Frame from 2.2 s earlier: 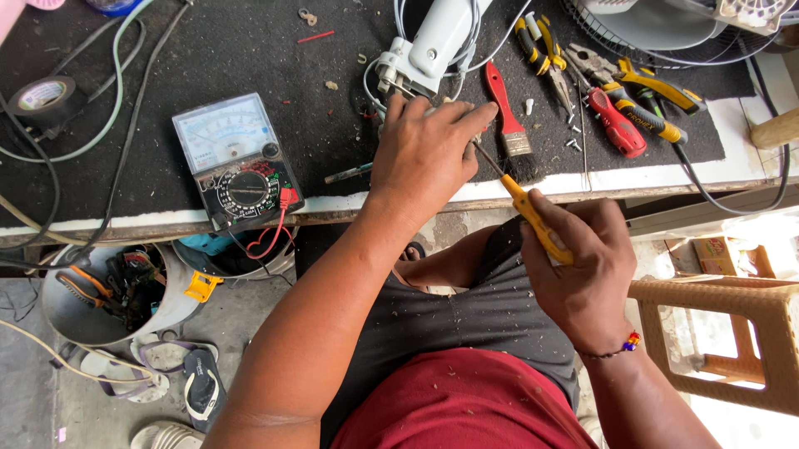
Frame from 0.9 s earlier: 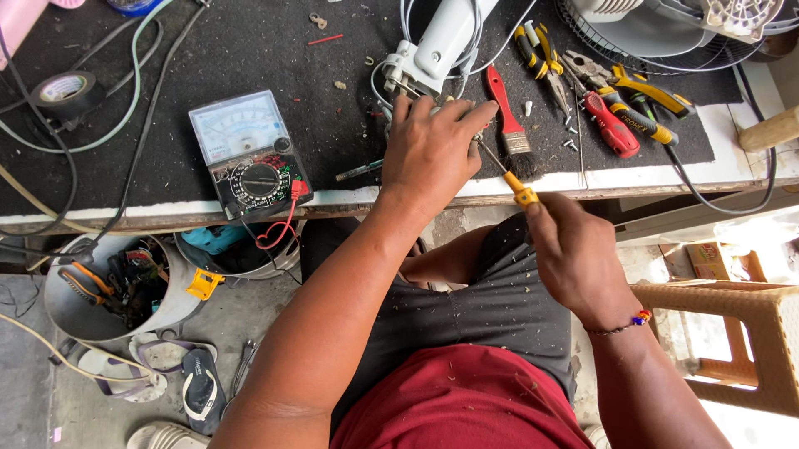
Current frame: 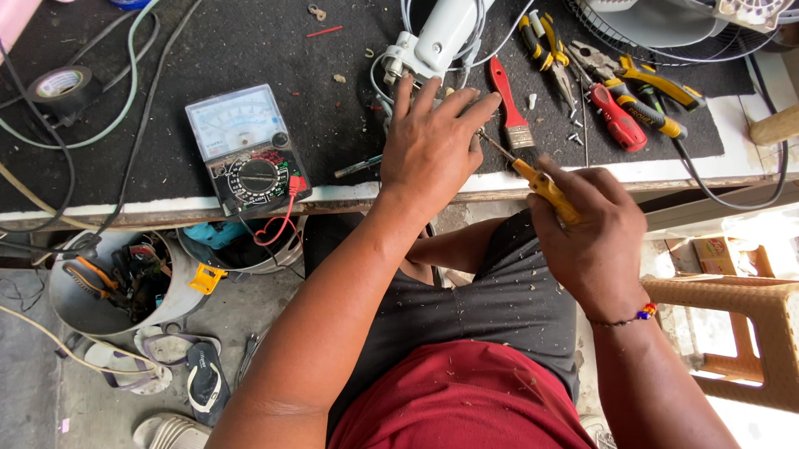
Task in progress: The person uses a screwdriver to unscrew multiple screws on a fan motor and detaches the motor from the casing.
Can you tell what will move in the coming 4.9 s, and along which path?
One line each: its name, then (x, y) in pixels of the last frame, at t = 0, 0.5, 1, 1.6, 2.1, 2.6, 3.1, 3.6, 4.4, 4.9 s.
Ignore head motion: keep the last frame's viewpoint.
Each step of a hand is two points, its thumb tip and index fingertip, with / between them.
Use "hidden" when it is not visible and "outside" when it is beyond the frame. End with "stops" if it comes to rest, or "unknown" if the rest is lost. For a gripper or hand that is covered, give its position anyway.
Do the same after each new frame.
yellow-handled screwdriver: (539, 183) (536, 178) (543, 180) (544, 183) (543, 182) (537, 185) (538, 182) (594, 185) (509, 133) (508, 132)
left hand: (473, 147)/(496, 96) (465, 143)/(486, 113) (467, 134)/(493, 113) (468, 136)/(492, 124) (469, 135)/(492, 122) (467, 135)/(491, 122) (466, 138)/(488, 124) (472, 128)/(481, 137) (472, 144)/(483, 128) (477, 129)/(483, 96)
right hand: (531, 198)/(542, 156) (537, 193)/(533, 172) (534, 194)/(542, 157) (539, 195)/(541, 163) (547, 191)/(540, 170) (542, 193)/(539, 170) (542, 195)/(535, 169) (580, 201)/(590, 169) (478, 137)/(487, 154) (480, 140)/(490, 146)

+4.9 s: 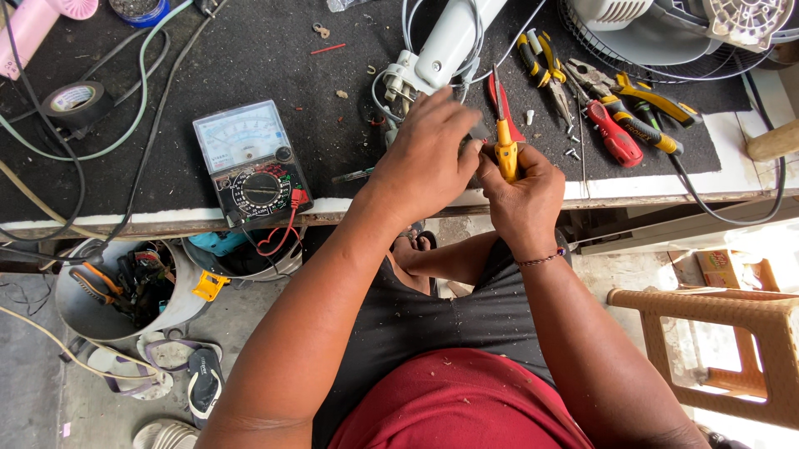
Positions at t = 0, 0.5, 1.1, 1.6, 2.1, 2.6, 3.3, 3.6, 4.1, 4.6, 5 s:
yellow-handled screwdriver: (506, 148) (505, 148) (582, 124) (581, 136) (525, 177) (495, 141) (515, 161) (504, 160) (513, 150) (498, 174) (532, 190)
fan motor with plastic gearbox: (427, 147) (431, 148) (433, 152) (432, 152) (432, 152) (425, 151) (441, 161) (433, 176) (436, 145) (422, 161) (422, 160)
small black capacitor with red wires: hidden (467, 144) (475, 151) (484, 157) (414, 250) (486, 223) (460, 240) (484, 271) (431, 240) (439, 236) (439, 234)
left hand: (475, 146)/(480, 114) (485, 151)/(485, 129) (465, 139)/(467, 121) (464, 167)/(487, 135) (428, 248)/(443, 231) (456, 180)/(392, 111) (438, 206)/(403, 131) (444, 206)/(393, 150) (427, 188)/(412, 124) (441, 194)/(376, 103) (439, 192)/(384, 108)
right hand: (478, 156)/(488, 162) (487, 159)/(497, 164) (563, 142)/(574, 131) (550, 150)/(558, 146) (492, 191)/(497, 189) (459, 160)/(474, 155) (475, 173)/(492, 171) (471, 171)/(485, 169) (465, 167)/(489, 162) (456, 193)/(483, 182) (518, 215)/(524, 189)

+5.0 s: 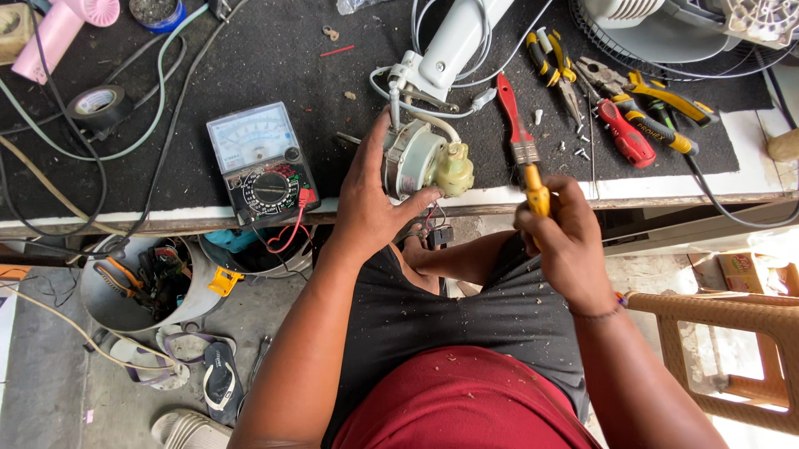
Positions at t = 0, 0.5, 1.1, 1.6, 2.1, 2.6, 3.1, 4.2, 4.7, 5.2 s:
yellow-handled screwdriver: (536, 191) (492, 229) (493, 228) (500, 213) (507, 202) (506, 176) (515, 158) (518, 164) (517, 160) (516, 166)
left hand: (441, 192)/(386, 110) (438, 191)/(386, 118) (435, 188)/(385, 119) (432, 186)/(388, 118) (434, 178)/(387, 111) (434, 169)/(388, 105) (435, 164)/(385, 101) (447, 172)/(424, 128) stops
right hand: (521, 216)/(527, 190) (485, 245)/(482, 209) (492, 247)/(486, 208) (495, 227)/(478, 199) (500, 214)/(510, 185) (515, 181)/(498, 170) (520, 164)/(512, 145) (548, 160)/(569, 154) (540, 163)/(562, 160) (529, 179)/(542, 155)

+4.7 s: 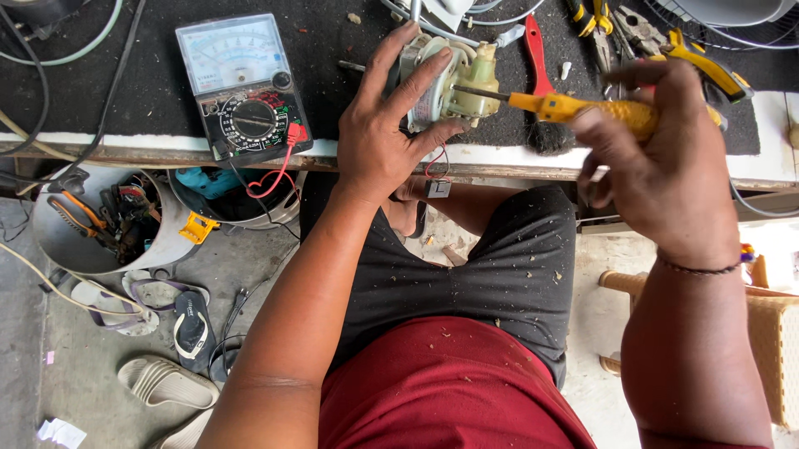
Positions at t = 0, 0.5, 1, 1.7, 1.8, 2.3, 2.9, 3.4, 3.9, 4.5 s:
yellow-handled screwdriver: (556, 107) (553, 116) (553, 114) (552, 117) (551, 117) (556, 114) (606, 133) (577, 152) (546, 192) (647, 96)
small black capacitor with red wires: (437, 188) (437, 188) (437, 188) (437, 188) (437, 188) (437, 188) (437, 188) (437, 188) (437, 188) (452, 181)
left hand: (465, 120)/(446, 58) (464, 119)/(446, 59) (452, 111)/(446, 58) (451, 99)/(453, 54) (450, 101)/(457, 58) (446, 99)/(460, 78) (459, 99)/(464, 80) (438, 78)/(444, 56) (502, 199)/(513, 168) (496, 91)/(463, 17)
right hand: (584, 113)/(610, 111) (565, 133)/(587, 104) (570, 115)/(572, 111) (563, 123)/(568, 101) (565, 124)/(564, 105) (551, 138)/(567, 81) (612, 159)/(616, 128) (563, 170)/(566, 140) (497, 203)/(492, 192) (599, 109)/(607, 106)

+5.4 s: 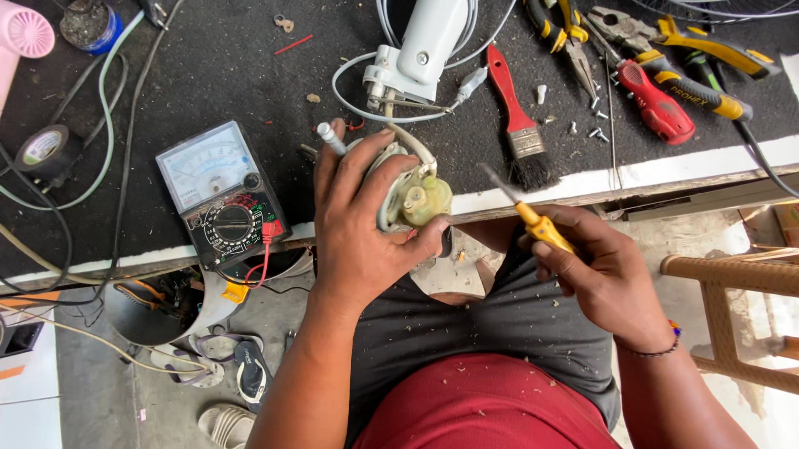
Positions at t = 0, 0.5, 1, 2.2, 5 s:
yellow-handled screwdriver: (541, 228) (507, 253) (502, 253) (514, 237) (523, 196)
fan motor with plastic gearbox: (399, 191) (394, 204) (395, 203) (419, 145) (423, 135)
small black capacitor with red wires: (444, 243) (447, 245) (447, 245) (406, 257) (419, 243)
left hand: (444, 213)/(412, 164) (424, 235)/(410, 170) (429, 238)/(407, 176) (468, 163)/(433, 108) (475, 147)/(431, 105)
right hand: (540, 249)/(535, 215) (511, 279)/(507, 239) (509, 281)/(506, 238) (520, 259)/(525, 230) (550, 199)/(544, 182)

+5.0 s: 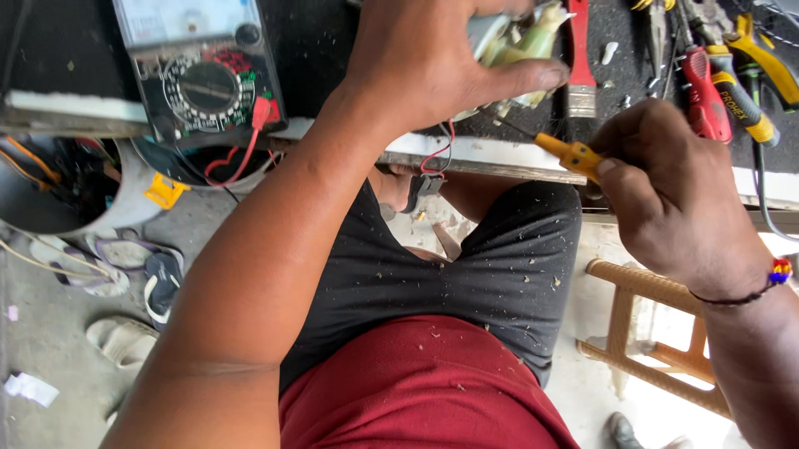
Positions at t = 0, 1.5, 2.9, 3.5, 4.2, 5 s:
yellow-handled screwdriver: (574, 156) (590, 150) (574, 166) (585, 162) (588, 165) (575, 171)
left hand: (557, 78)/(516, 10) (553, 76)/(532, 8) (480, 98)/(477, 104) (486, 94)/(480, 101) (475, 94)/(488, 102) (474, 94)/(488, 99)
right hand: (609, 165)/(602, 146) (600, 182)/(612, 149) (590, 183)/(582, 156) (590, 187)/(602, 147) (589, 190)/(599, 153) (569, 197)/(601, 130)

